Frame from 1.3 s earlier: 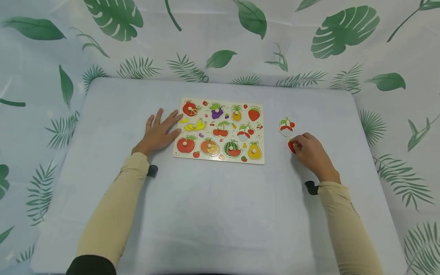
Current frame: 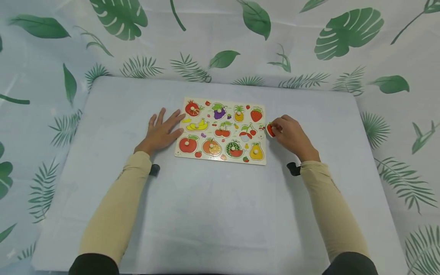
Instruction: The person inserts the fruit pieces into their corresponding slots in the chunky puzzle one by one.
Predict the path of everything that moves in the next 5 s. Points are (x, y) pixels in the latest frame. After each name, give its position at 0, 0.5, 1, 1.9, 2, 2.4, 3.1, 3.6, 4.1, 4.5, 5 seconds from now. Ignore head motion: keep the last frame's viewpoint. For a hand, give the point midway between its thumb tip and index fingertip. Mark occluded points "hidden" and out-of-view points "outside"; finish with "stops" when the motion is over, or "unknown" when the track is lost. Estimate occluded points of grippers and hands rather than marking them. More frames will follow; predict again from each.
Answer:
red strawberry puzzle piece: (272, 130) (257, 118) (255, 115) stops
red and white lychee puzzle piece: (290, 127) (290, 127) (290, 127) (290, 127) (290, 127) (290, 127) (290, 127) (288, 128) (278, 126) (265, 127) (252, 130)
right hand: (280, 129) (265, 119) (262, 114) (262, 113) (264, 112) (285, 105) (296, 123) (295, 126) (287, 125) (275, 125) (261, 128)

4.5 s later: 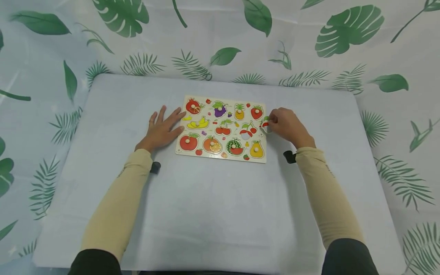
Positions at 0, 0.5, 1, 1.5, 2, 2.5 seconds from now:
red and white lychee puzzle piece: (266, 125) (253, 127) (247, 130) (245, 131) (246, 130) hidden
right hand: (275, 123) (262, 126) (256, 128) stops

